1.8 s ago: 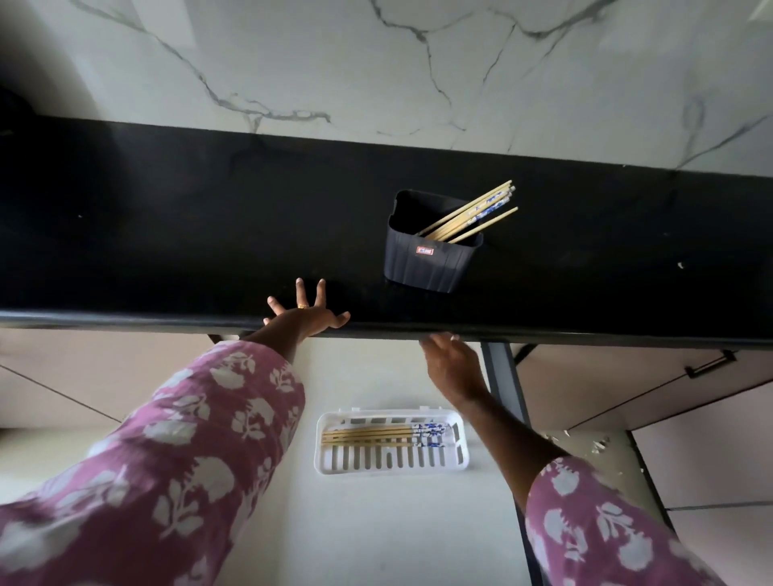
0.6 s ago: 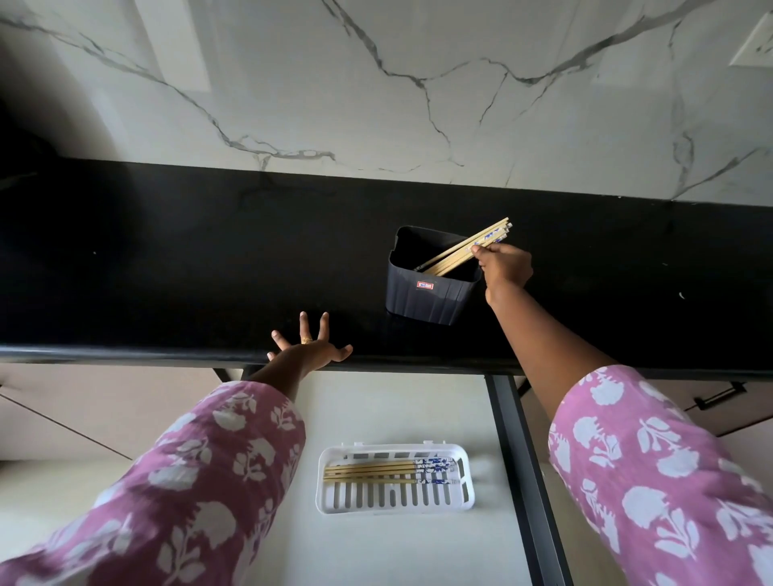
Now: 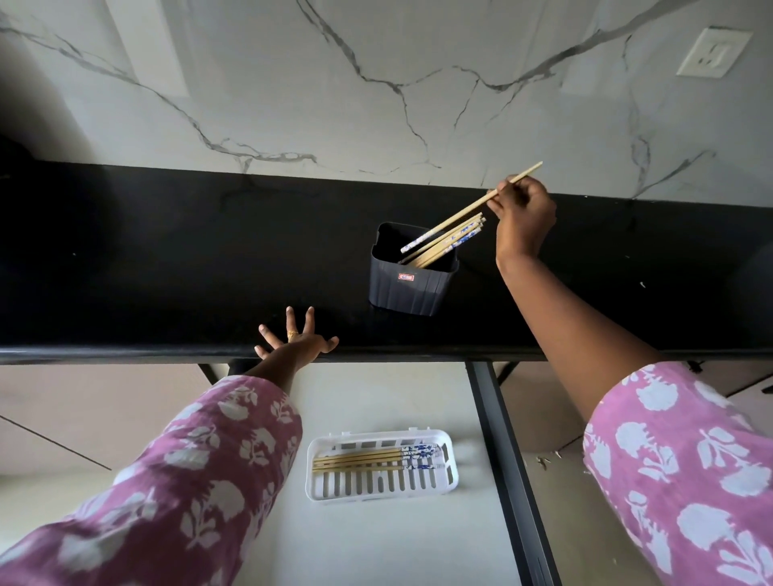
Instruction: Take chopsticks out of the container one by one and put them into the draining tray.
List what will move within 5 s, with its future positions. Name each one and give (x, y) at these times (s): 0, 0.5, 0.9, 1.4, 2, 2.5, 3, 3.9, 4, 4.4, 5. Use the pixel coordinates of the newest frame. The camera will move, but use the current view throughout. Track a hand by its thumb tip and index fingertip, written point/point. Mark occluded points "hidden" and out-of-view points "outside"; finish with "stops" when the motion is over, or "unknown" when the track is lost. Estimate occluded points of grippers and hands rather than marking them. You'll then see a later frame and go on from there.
wooden chopstick with blue-white end: (471, 208) (427, 275) (376, 419) (381, 466) (377, 470) (376, 478) stops
wooden chopstick with blue-white end: hidden hidden hidden hidden hidden hidden (447, 254) (442, 251) (445, 248) (466, 227) (436, 218)
left hand: (340, 335)/(313, 315) (341, 336)/(314, 313) (345, 335)/(318, 314) (340, 335)/(314, 314) (336, 336)/(309, 316) (339, 337)/(313, 323) (340, 335)/(314, 321) (338, 336)/(311, 317) (337, 336)/(310, 316) (339, 339)/(312, 319) (366, 204)/(359, 204)
right hand: (503, 186)/(502, 182) (442, 242)/(439, 233) (358, 404)/(351, 404) (338, 470)/(337, 469) (328, 474)/(336, 487) (404, 381)/(391, 372) (473, 248)/(472, 240) (475, 224)/(477, 226) (480, 218)/(481, 220) (525, 190)/(523, 192) (514, 264)/(500, 268)

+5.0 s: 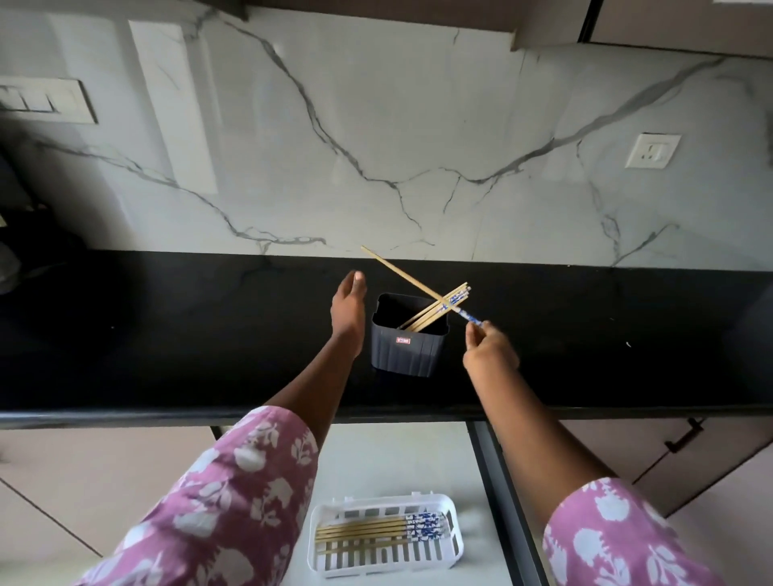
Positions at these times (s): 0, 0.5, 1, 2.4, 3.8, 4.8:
wooden chopstick with blue-white end: (423, 286) (411, 313) (408, 331) (375, 533) (372, 544) (372, 544)
left hand: (364, 276)/(358, 276) (389, 242)/(401, 232) (401, 255)/(417, 250) (340, 397)/(306, 372) (333, 395)/(306, 391) (333, 397)/(305, 377)
right hand: (492, 322)/(481, 326) (431, 365)/(431, 373) (403, 331)/(405, 333) (387, 531)/(385, 543) (421, 386)/(426, 395) (445, 301)/(452, 305)

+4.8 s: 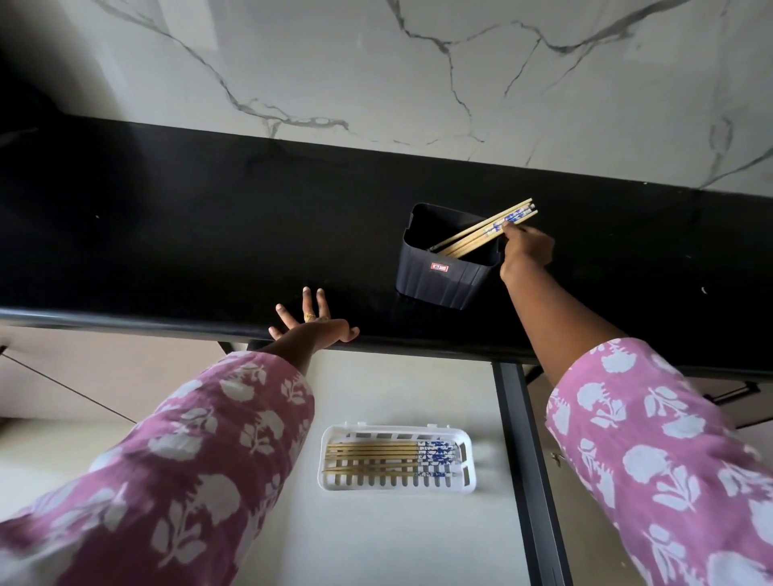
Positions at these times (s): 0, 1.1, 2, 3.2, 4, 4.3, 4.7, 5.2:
wooden chopstick with blue-white end: (486, 238) (448, 272) (393, 464) (388, 469) stops
wooden chopstick with blue-white end: hidden hidden hidden (481, 242) (485, 237) (483, 236) (485, 236) (520, 202)
left hand: (352, 323)/(321, 296) (359, 315)/(325, 300) (357, 314)/(324, 301) (349, 330)/(319, 300) (355, 314)/(324, 309) (353, 316)/(321, 303) (356, 319)/(322, 303) (371, 282)/(340, 276)
right hand: (500, 222)/(506, 227) (464, 234)/(459, 234) (363, 457)/(364, 458) (420, 360)/(416, 365) (525, 214)/(532, 215) (522, 214)/(527, 214) (526, 208)/(532, 205) (611, 204)/(624, 201)

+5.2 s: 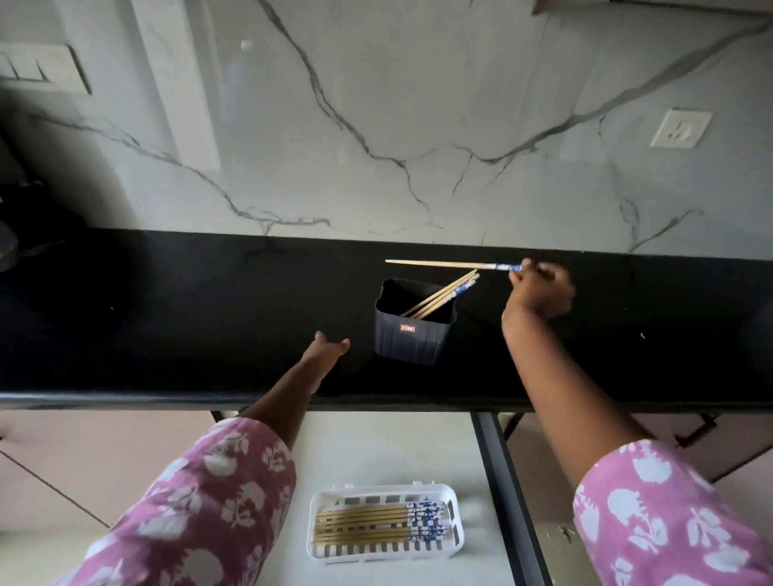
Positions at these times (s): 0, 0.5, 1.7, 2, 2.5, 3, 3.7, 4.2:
wooden chopstick with blue-white end: (459, 265) (417, 290) (381, 419) (374, 482) (374, 516) (374, 510) (374, 523) hidden
left hand: (349, 339)/(322, 337) (381, 246)/(382, 233) (331, 376)/(307, 355) (343, 382)/(307, 348) (342, 387)/(308, 354) (341, 386)/(306, 356) (339, 383)/(310, 376) (341, 377)/(314, 372)
right hand: (526, 262)/(535, 259) (452, 343)/(455, 347) (386, 436)/(385, 436) (398, 490)/(389, 502) (395, 512)/(386, 514) (395, 511)/(385, 514) (444, 363)/(431, 356) (475, 282)/(476, 273)

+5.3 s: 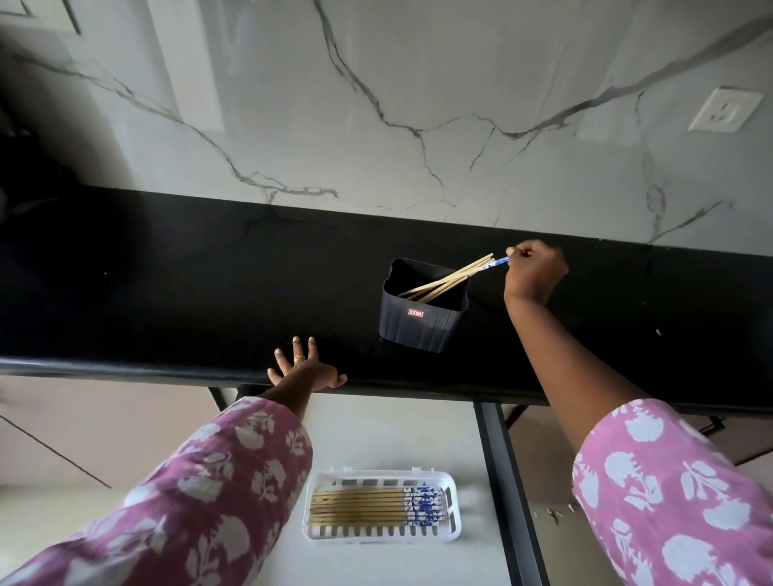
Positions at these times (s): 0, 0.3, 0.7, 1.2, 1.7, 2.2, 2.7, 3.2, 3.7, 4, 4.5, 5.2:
wooden chopstick with blue-white end: (461, 275) (447, 278) (424, 284) (414, 297) (405, 319) (399, 381) (383, 458) (373, 503) (373, 506) (373, 506) hidden hidden
left hand: (344, 375)/(309, 343) (370, 303)/(358, 320) (385, 236)/(394, 240) (398, 240)/(406, 238) (393, 269)/(402, 273) (348, 340)/(325, 315) (351, 367)/(325, 327) (348, 369)/(322, 329) (346, 371)/(321, 330) stops
right hand: (518, 251)/(518, 246) (517, 285)/(520, 286) (489, 334)/(475, 335) (432, 353)/(435, 371) (402, 325)/(407, 317) (395, 385)/(397, 381) (380, 460)/(378, 459) (380, 502)/(381, 511) (373, 498)/(375, 505) (372, 505)/(378, 519) (394, 523)/(392, 508) (480, 281)/(482, 280)

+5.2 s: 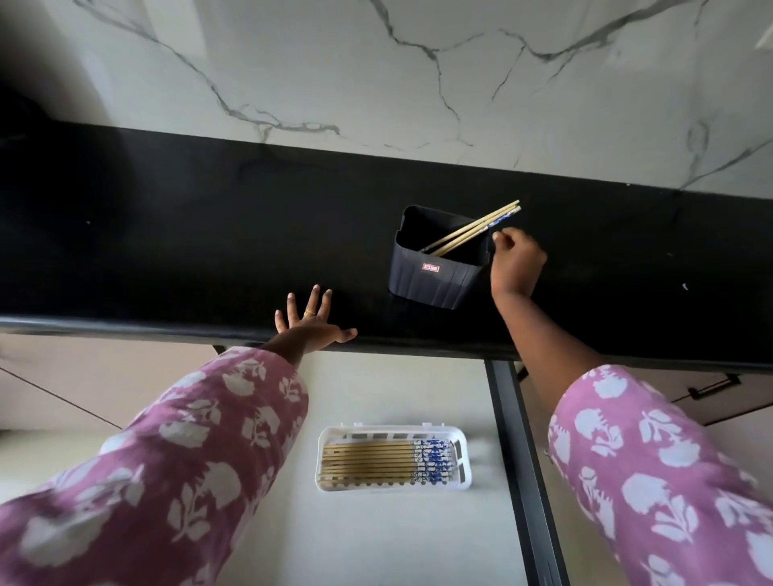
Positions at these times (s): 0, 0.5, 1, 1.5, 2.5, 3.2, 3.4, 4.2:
wooden chopstick with blue-white end: (472, 234) (471, 234) (482, 231) (519, 221) (430, 260) (413, 336) (407, 367) (387, 458)
left hand: (355, 332)/(328, 292) (353, 328)/(327, 288) (354, 328)/(328, 288) (352, 325)/(324, 291) (416, 195)/(434, 193) (360, 271)/(349, 283) (331, 309)/(312, 294) (347, 319)/(319, 297)
right hand: (501, 233)/(503, 233) (514, 215)/(519, 208) (525, 208)/(532, 202) (596, 205)/(603, 198) (457, 317)/(453, 317) (406, 345)/(411, 335) (403, 376)/(403, 371) (391, 447)/(394, 459)

